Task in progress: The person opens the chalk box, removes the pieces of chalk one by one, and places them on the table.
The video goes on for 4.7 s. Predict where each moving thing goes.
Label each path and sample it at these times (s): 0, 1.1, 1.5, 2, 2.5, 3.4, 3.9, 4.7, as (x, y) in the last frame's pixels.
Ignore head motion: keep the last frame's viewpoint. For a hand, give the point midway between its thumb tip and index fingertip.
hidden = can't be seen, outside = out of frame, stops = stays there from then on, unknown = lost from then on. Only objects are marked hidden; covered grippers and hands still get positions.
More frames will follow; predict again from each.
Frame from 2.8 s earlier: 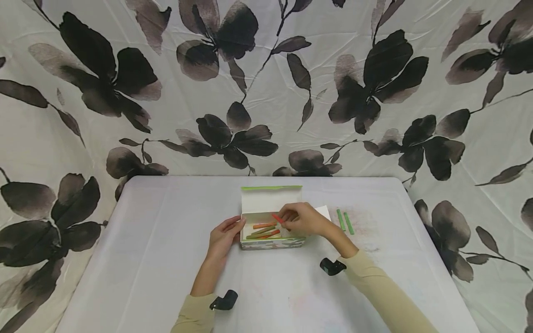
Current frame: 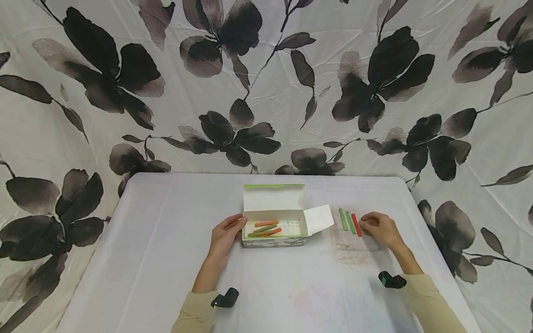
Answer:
olive chalk stick: (260, 231) (260, 231) (260, 231) (260, 231) (260, 231) (259, 233) (268, 229) (303, 207)
right hand: (351, 220) (327, 197) (304, 200) (280, 212) (266, 224) (254, 232) (262, 228) (295, 208)

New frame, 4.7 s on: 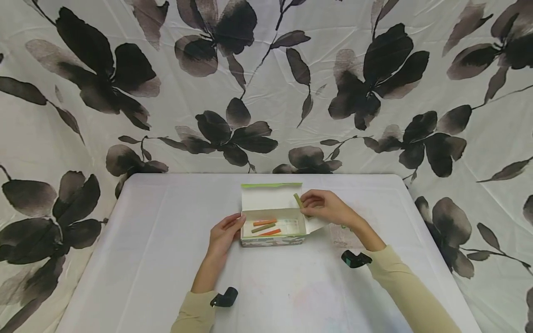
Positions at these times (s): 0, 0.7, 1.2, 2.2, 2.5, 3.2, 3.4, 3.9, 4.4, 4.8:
olive chalk stick: (301, 205) (338, 199) (357, 208) (359, 223) stops
right hand: (293, 206) (330, 200) (347, 207) (351, 219) (350, 212) (335, 198) (327, 196) (301, 199) (279, 213) (267, 224)

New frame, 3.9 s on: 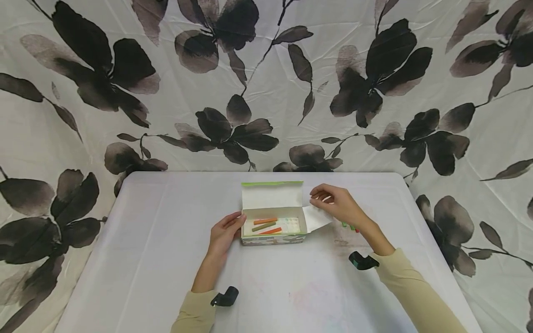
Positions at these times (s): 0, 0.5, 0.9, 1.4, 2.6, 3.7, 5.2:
orange chalk stick: (272, 230) (272, 230) (272, 230) (267, 233) (292, 212) (345, 201) (366, 222)
right hand: (303, 198) (280, 212) (268, 223) (263, 230) (285, 214) (337, 203) (358, 220)

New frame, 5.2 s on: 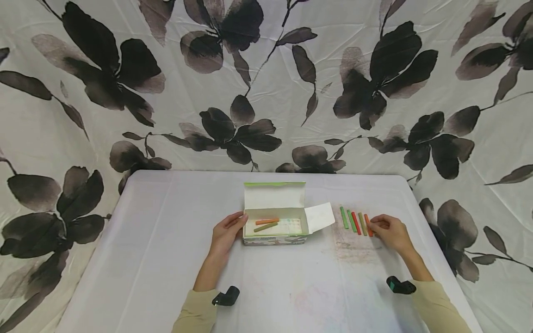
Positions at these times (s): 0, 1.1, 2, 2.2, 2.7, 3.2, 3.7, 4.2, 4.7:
pale yellow chalk stick: hidden hidden hidden hidden hidden hidden (275, 231) (278, 217) (303, 206)
right hand: (360, 222) (327, 197) (287, 205) (280, 211) (268, 221) (266, 231) (269, 233) (273, 221) (296, 208)

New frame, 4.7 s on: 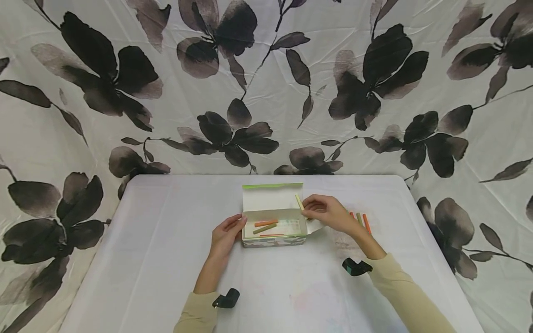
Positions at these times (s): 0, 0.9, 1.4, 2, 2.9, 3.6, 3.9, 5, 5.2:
pale yellow chalk stick: (301, 206) (349, 216) (351, 236) (344, 242) (345, 235) stops
right hand: (294, 209) (338, 218) (341, 237) (338, 244) (336, 207) (307, 191) (291, 199) (269, 234) (270, 235)

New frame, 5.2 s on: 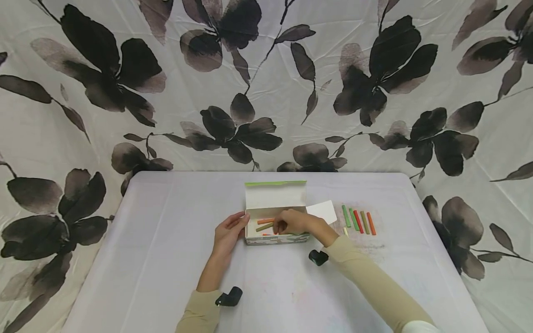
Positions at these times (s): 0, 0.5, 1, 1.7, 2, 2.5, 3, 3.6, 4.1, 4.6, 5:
orange chalk stick: (273, 235) (276, 233) (273, 224) (296, 203) (316, 197) (340, 200) (354, 211) (361, 230) (361, 244) stops
right hand: (271, 232) (269, 232) (267, 224) (290, 206) (308, 200) (331, 202) (345, 213) (353, 229) (351, 242) (349, 242) (349, 225)

